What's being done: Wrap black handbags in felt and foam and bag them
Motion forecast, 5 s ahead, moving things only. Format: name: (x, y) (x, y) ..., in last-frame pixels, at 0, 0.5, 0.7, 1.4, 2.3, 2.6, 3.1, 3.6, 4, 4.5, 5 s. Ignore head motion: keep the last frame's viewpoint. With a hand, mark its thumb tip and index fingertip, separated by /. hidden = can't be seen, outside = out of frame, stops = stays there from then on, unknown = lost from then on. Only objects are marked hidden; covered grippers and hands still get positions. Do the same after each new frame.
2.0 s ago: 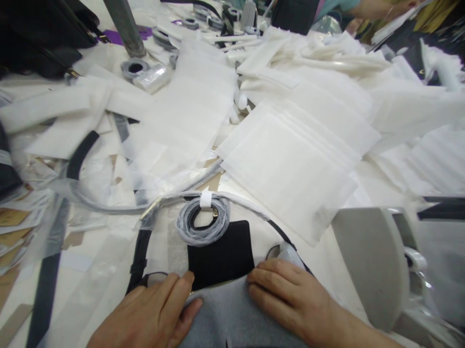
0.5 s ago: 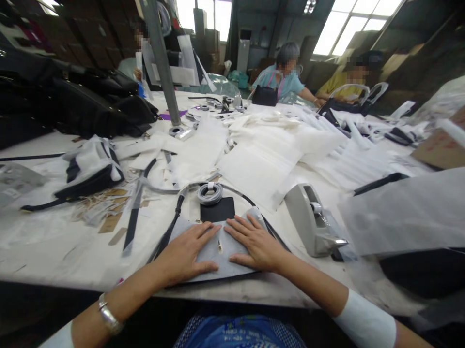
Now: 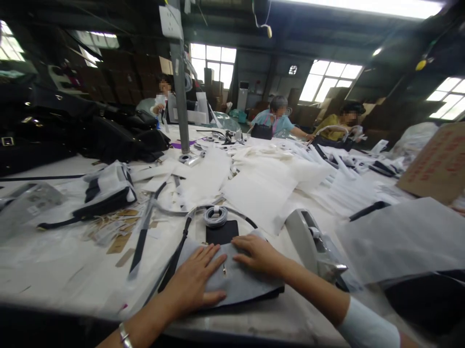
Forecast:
left hand: (220, 296)/(227, 256) (219, 298)/(225, 256) (220, 300)/(226, 256) (221, 296)/(225, 256) (222, 299)/(227, 260) (221, 298)/(217, 266) (220, 296)/(227, 280) (221, 296)/(228, 282) (219, 294)/(225, 280) (223, 264)/(229, 260) (228, 263)/(228, 266)
right hand: (233, 259)/(229, 241) (216, 226)/(221, 219) (213, 222)/(218, 218) unknown

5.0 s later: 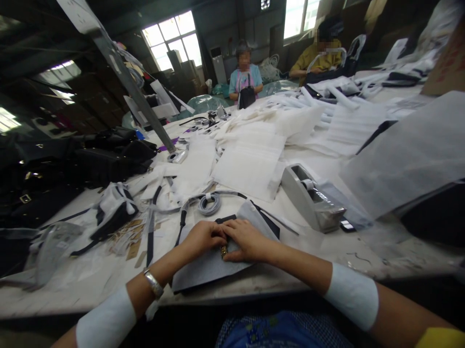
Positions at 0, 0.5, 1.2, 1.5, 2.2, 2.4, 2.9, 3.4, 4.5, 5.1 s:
left hand: (224, 241)/(225, 243) (219, 236)/(221, 240) (227, 241)/(219, 244) (226, 240)/(220, 242) (220, 243)/(221, 245) (218, 244)/(218, 248) (220, 254)/(226, 252) (217, 258)/(223, 255) (219, 259)/(224, 256) (218, 257)/(220, 259)

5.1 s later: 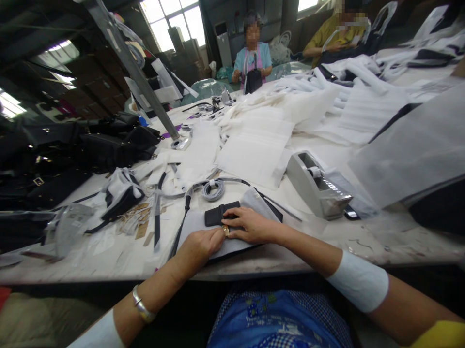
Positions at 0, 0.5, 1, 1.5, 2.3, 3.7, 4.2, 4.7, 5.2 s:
right hand: (228, 237)/(220, 224) (234, 236)/(220, 223) (237, 234)/(221, 223) stops

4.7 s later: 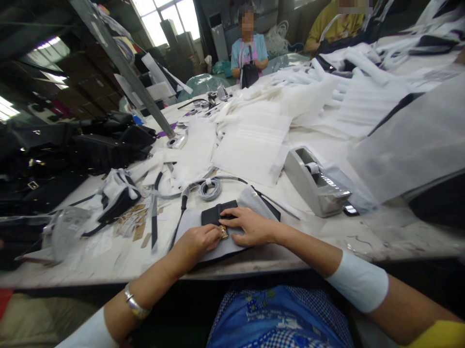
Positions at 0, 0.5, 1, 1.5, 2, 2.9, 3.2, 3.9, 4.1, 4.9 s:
right hand: (234, 238)/(218, 223) (235, 237)/(217, 225) (228, 238)/(220, 231) (230, 233)/(227, 235) (230, 235)/(229, 235) (226, 234)/(226, 235) (225, 232)/(221, 228) (228, 225)/(226, 229) (228, 223)/(229, 226) (230, 227)/(230, 229)

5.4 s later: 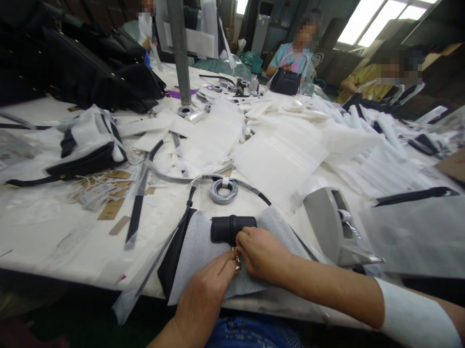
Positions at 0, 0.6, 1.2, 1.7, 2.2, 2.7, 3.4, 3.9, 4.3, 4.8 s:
left hand: (233, 272)/(244, 261) (234, 272)/(243, 264) (234, 272)/(244, 262) (232, 271)/(243, 260) (234, 272)/(243, 265) (233, 272)/(243, 262) (235, 269)/(242, 266) (237, 250)/(237, 252) (241, 249)/(234, 254) (247, 245)/(238, 251)
right hand: (241, 248)/(240, 249) (246, 247)/(245, 252) (242, 248)/(240, 248) (244, 244)/(238, 248) (247, 245)/(243, 249) (242, 248)/(239, 251) (239, 263)/(238, 248) (240, 265)/(236, 242) (241, 264)/(236, 242) (239, 266)/(235, 236)

